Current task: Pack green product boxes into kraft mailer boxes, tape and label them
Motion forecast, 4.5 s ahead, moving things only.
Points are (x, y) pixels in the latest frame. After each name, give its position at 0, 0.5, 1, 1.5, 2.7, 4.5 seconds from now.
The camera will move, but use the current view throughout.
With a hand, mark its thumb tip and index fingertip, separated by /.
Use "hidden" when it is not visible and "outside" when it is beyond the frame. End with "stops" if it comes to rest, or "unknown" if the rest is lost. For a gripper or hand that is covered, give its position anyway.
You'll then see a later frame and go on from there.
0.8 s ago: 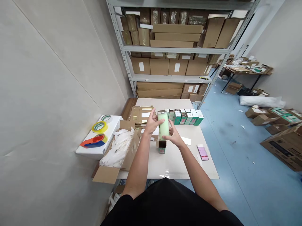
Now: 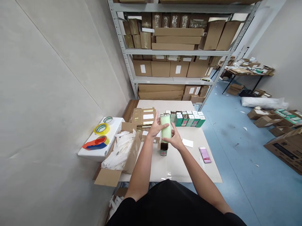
light green tumbler: (166, 127) (164, 127) (165, 132) (163, 139) hidden hidden
green and white product box: (164, 149) (164, 149) (164, 149) (164, 149) (164, 148) (158, 145)
left hand: (169, 124)/(158, 110) (167, 123)/(155, 111) (166, 129)/(163, 116) (163, 138)/(163, 128) (161, 147)/(161, 144) (155, 149)/(157, 142)
right hand: (162, 138)/(172, 122) (162, 139)/(172, 123) (163, 142)/(171, 126) (168, 146)/(170, 142) unknown

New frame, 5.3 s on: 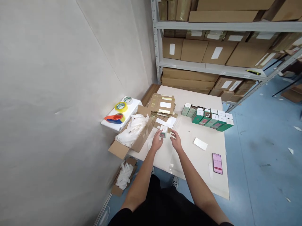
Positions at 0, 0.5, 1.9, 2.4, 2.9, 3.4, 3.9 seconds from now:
orange and blue tape dispenser: (115, 119) (115, 119) (143, 117) (182, 139) (199, 165) (204, 172) (204, 172)
left hand: (162, 139)/(163, 130) (140, 128)/(138, 122) (114, 121)/(114, 118) (156, 126)/(157, 123) (177, 137)/(178, 133) (190, 136)/(191, 132) (169, 125)/(169, 120)
right hand: (171, 138)/(171, 130) (150, 130)/(149, 123) (142, 122)/(142, 121) (181, 144)/(180, 143) (199, 168)/(199, 167) (203, 157)/(204, 154) (177, 131)/(177, 127)

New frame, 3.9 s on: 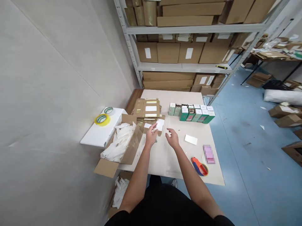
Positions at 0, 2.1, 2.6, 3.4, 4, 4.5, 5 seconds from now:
kraft mailer box: (147, 107) (152, 100) (167, 115) (171, 150) stops
left hand: (157, 129)/(157, 124) (136, 102)/(136, 100) (151, 115)/(146, 109) (161, 153)/(154, 142) (165, 150)/(160, 140) (164, 150)/(161, 140) (165, 151)/(162, 147)

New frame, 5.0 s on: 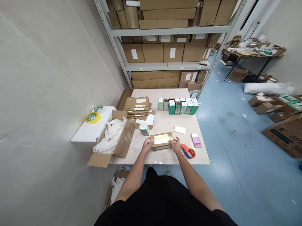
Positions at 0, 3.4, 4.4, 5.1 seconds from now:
orange and blue tape dispenser: (188, 151) (188, 149) (166, 140) (167, 140)
left hand: (154, 140)/(152, 138) (156, 138)/(151, 134) (157, 139)/(152, 135) (158, 144)/(159, 140)
right hand: (170, 140)/(175, 137) (185, 152)/(186, 151) (166, 144)/(166, 142) (167, 145)/(167, 143)

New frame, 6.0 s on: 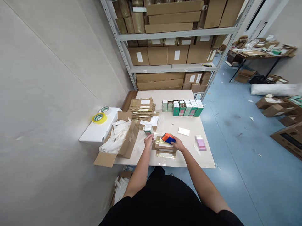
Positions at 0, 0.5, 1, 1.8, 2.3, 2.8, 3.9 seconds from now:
orange and blue tape dispenser: (168, 139) (166, 141) (165, 141) (168, 142) (191, 142) (183, 142) (192, 150)
left hand: (153, 133)/(153, 134) (154, 140)/(153, 140) (158, 141)/(155, 140) (160, 148)/(159, 136) stops
right hand: (171, 142)/(170, 135) (167, 141)/(166, 137) (166, 141)/(166, 137) (168, 141)/(171, 140) (191, 140)/(195, 142) (183, 140)/(185, 140) (179, 142)/(181, 142)

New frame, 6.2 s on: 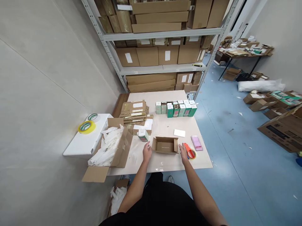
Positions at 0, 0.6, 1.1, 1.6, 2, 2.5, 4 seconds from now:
kraft mailer box: (165, 145) (165, 146) (167, 145) (159, 151) (145, 163) (133, 172) (134, 170)
left hand: (152, 147)/(152, 141) (163, 157)/(160, 150) (160, 153)/(161, 154) (153, 162)/(153, 162) (141, 176)/(140, 175) (130, 185)/(130, 184) (132, 183)/(133, 182)

